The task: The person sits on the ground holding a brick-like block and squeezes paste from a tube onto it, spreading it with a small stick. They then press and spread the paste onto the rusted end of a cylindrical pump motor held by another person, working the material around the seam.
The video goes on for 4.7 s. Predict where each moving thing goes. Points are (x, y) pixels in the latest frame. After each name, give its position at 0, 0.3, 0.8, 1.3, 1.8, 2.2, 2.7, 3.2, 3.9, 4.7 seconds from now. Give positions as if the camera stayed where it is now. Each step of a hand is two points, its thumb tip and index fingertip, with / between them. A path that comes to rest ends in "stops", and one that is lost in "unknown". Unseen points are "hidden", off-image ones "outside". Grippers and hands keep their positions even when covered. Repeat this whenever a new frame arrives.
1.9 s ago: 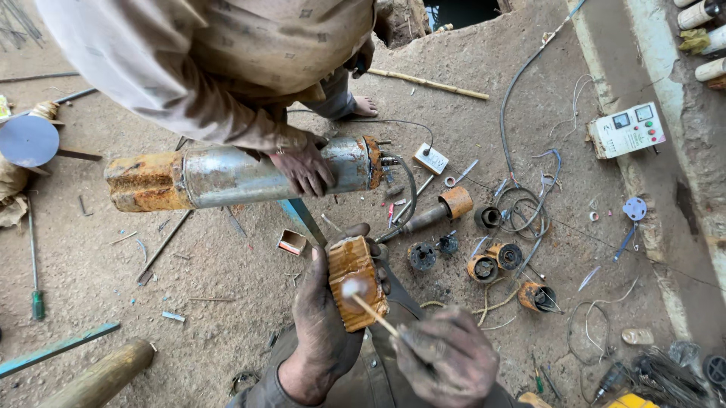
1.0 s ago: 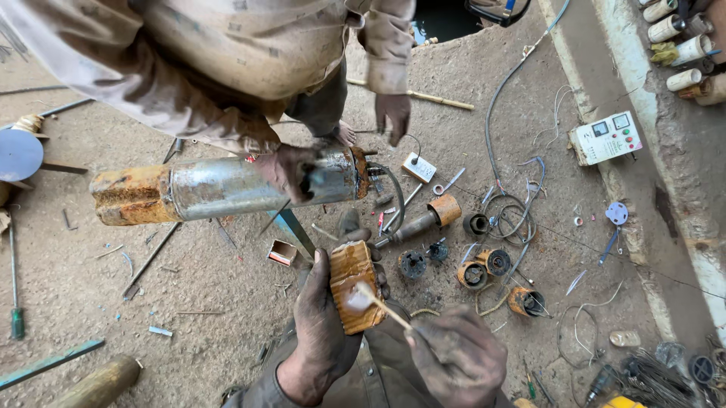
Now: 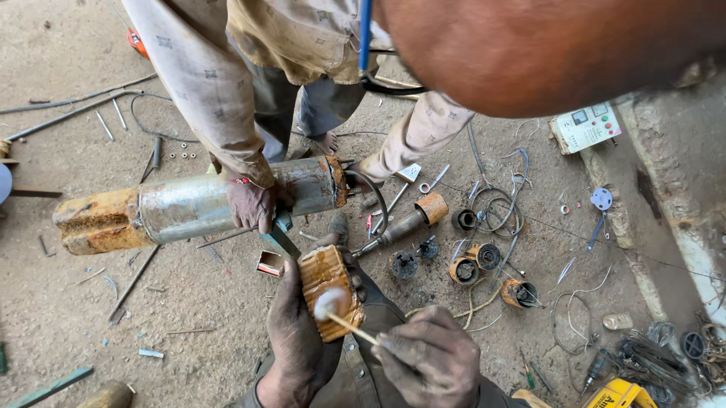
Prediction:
brown corrugated cardboard piece: (330, 292) (331, 296) (331, 293) (329, 286) (328, 285) (325, 282) (327, 259) (323, 233) (322, 184) (332, 192)
thin wooden stick: (353, 329) (350, 335) (359, 312) (365, 312) (360, 311) (367, 303) (360, 280) (353, 240) (354, 195) (350, 200)
left hand: (283, 262)/(329, 240) (283, 265)/(332, 244) (285, 261)/(335, 239) (284, 255)/(333, 234) (282, 252)/(334, 228) (282, 250)/(328, 227) (291, 230)/(328, 214) (291, 207)/(322, 196) (298, 164)/(319, 158) (307, 173)/(330, 169)
right hand: (380, 351)/(388, 338) (375, 355)/(384, 344) (381, 341)/(388, 329) (386, 328)/(393, 320) (386, 327)/(394, 316) (387, 321)/(393, 310) (379, 296)/(386, 285) (377, 254)/(375, 247) (367, 202)/(364, 200) (370, 212)/(371, 204)

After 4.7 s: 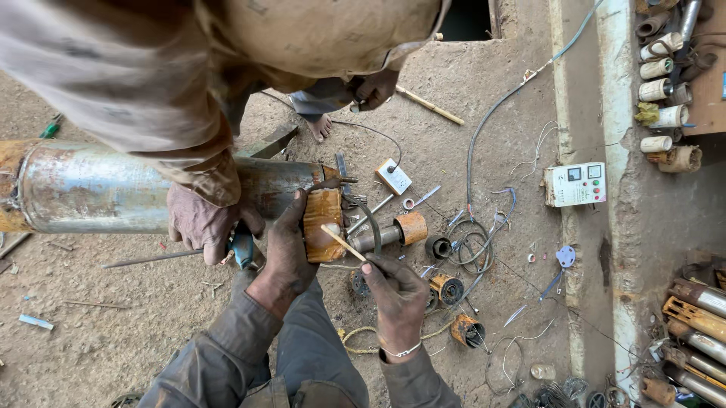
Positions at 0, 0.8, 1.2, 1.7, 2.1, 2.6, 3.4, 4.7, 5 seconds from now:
brown corrugated cardboard piece: (323, 226) (320, 242) (311, 251) (303, 266) (302, 269) (295, 271) (263, 292) (287, 311) (307, 289)
thin wooden stick: (345, 245) (336, 261) (330, 276) (324, 297) (323, 299) (316, 304) (291, 336) (307, 331) (334, 300)
left hand: (297, 192)/(328, 193) (284, 207)/(327, 191) (266, 213)/(318, 191) (257, 227)/(308, 204) (219, 236)/(292, 196) (212, 242)/(264, 202) (188, 276)/(217, 232) (236, 273)/(299, 261) (272, 262)/(296, 273)
right hand: (367, 269)/(370, 257) (347, 302)/(355, 286) (333, 325)/(351, 300) (349, 295)/(334, 289) (337, 300)/(332, 284) (326, 304)/(321, 288) (304, 334)/(296, 318) (319, 323)/(307, 316) (343, 301)/(334, 292)

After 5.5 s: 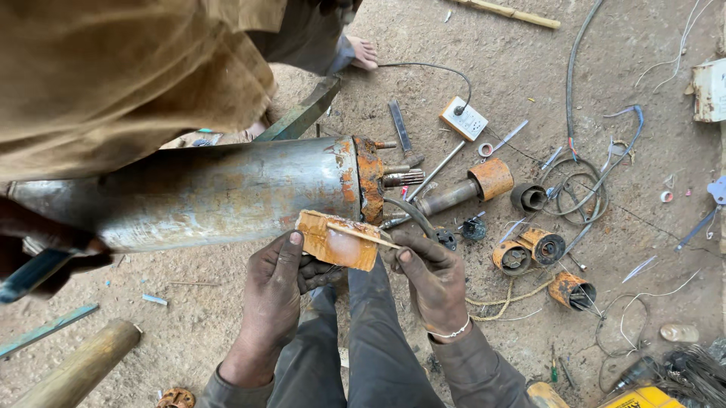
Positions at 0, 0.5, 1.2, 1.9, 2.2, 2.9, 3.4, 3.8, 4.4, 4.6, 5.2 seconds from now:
brown corrugated cardboard piece: (338, 240) (325, 225) (332, 217) (328, 215) (324, 218) (334, 216) (341, 213) stops
thin wooden stick: (364, 236) (365, 226) (383, 213) (362, 218) (358, 222) (375, 235) (354, 240) (351, 238) (368, 219) (364, 216) (357, 219)
left hand: (293, 235)/(323, 231) (285, 221)/(313, 220) (303, 199)/(324, 211) (300, 194)/(314, 217) (299, 197)/(311, 219) (309, 192)/(315, 219) (322, 192)/(315, 224) (326, 188)/(322, 218) (324, 183)/(324, 210) (326, 184)/(320, 211) (324, 190)/(318, 215)
right hand: (405, 258)/(399, 237) (396, 252)/(397, 239) (418, 239)/(413, 229) (364, 254)/(372, 249) (359, 259)/(368, 255) (383, 271)/(394, 261) (358, 273)/(363, 265) (371, 271)/(362, 264) (375, 255)/(380, 247) (365, 252)/(374, 252) (356, 253)/(366, 256)

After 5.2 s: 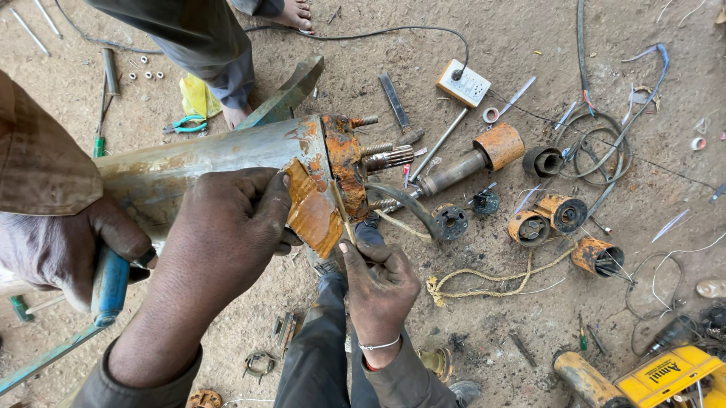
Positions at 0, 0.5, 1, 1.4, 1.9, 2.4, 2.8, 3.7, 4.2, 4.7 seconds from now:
brown corrugated cardboard piece: (312, 210) (311, 210) (306, 211) (296, 211) (274, 210) (271, 210) (271, 208) (272, 211) (295, 212) (286, 185)
thin wooden stick: (343, 212) (344, 223) (341, 239) (327, 242) (322, 231) (329, 235) (338, 235) (317, 248) (355, 237) (317, 226)
left hand: (288, 185)/(288, 216) (287, 185)/(286, 214) (283, 183)/(298, 187) (262, 183)/(274, 188) (236, 180)/(245, 183) (231, 178)/(243, 182) (233, 176)/(244, 179) (237, 181)/(248, 180) (266, 180)/(276, 186) (264, 147)/(273, 155)
right hand: (346, 250)/(357, 253) (348, 254)/(357, 257) (344, 270)/(355, 269) (327, 261)/(340, 258) (335, 264)/(339, 255) (347, 261)/(348, 250) (356, 252)/(354, 247) (334, 266)/(329, 260) (375, 267)/(381, 251) (351, 265)/(357, 245)

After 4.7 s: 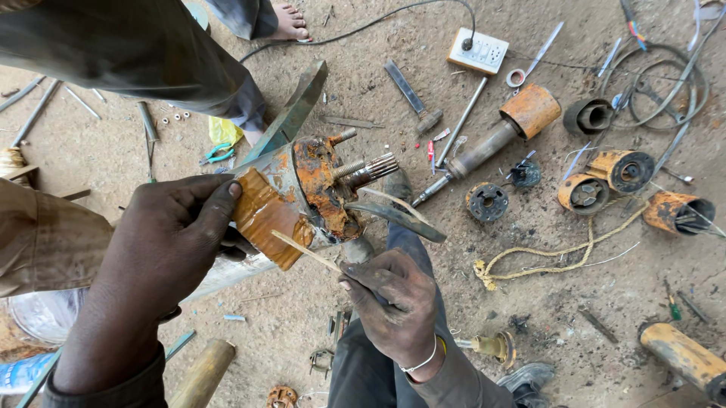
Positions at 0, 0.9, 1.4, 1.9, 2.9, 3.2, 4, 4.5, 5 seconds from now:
brown corrugated cardboard piece: (270, 219) (274, 214) (278, 212) (276, 215) (274, 205) (282, 214) (289, 231) stops
thin wooden stick: (307, 252) (318, 232) (326, 226) (335, 232) (330, 204) (332, 211) (362, 235) (353, 222) (360, 246)
left hand: (238, 189)/(255, 192) (244, 179)/(255, 184) (254, 173)/(263, 189) (253, 177)/(261, 185) (250, 168)/(262, 177) (261, 175)/(277, 185) (269, 196)/(289, 200) (266, 199)/(287, 200) (265, 202)/(286, 200)
right hand: (348, 283)/(348, 265) (342, 271)/(348, 255) (346, 266)/(351, 254) (355, 276)/(361, 263) (358, 244)/(354, 231) (375, 249)/(365, 234) (394, 267)/(393, 253) (387, 258)/(388, 245) (400, 258)/(392, 245)

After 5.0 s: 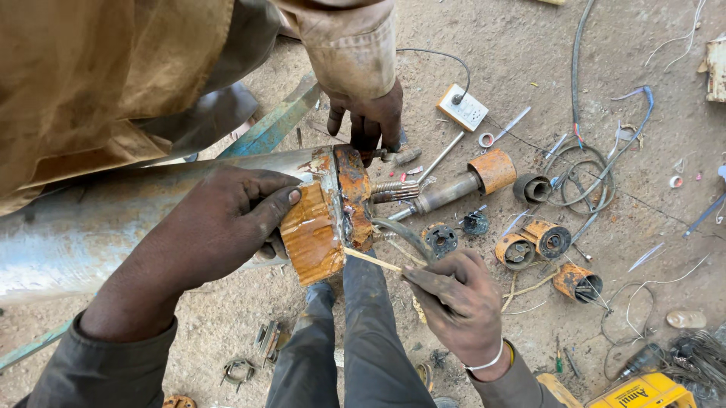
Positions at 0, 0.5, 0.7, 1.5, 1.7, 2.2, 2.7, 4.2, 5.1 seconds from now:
thin wooden stick: (373, 261) (366, 214) (363, 198) (365, 246) (330, 270) (338, 241) (344, 233) (346, 245) (360, 257)
left hand: (301, 197)/(313, 200) (304, 194)/(307, 210) (302, 197)/(315, 204) (305, 204)/(306, 214) (309, 190)/(300, 215) (300, 188)/(297, 190) (290, 182)/(294, 189) (301, 182)/(299, 187) (294, 185)/(293, 180)
right hand: (407, 280)/(408, 266) (404, 239)/(403, 221) (409, 233)/(408, 214) (378, 283)/(387, 272) (365, 298)/(367, 285) (358, 283)/(364, 267) (353, 265)/(360, 256) (350, 284)/(363, 287) (365, 290)/(378, 293)

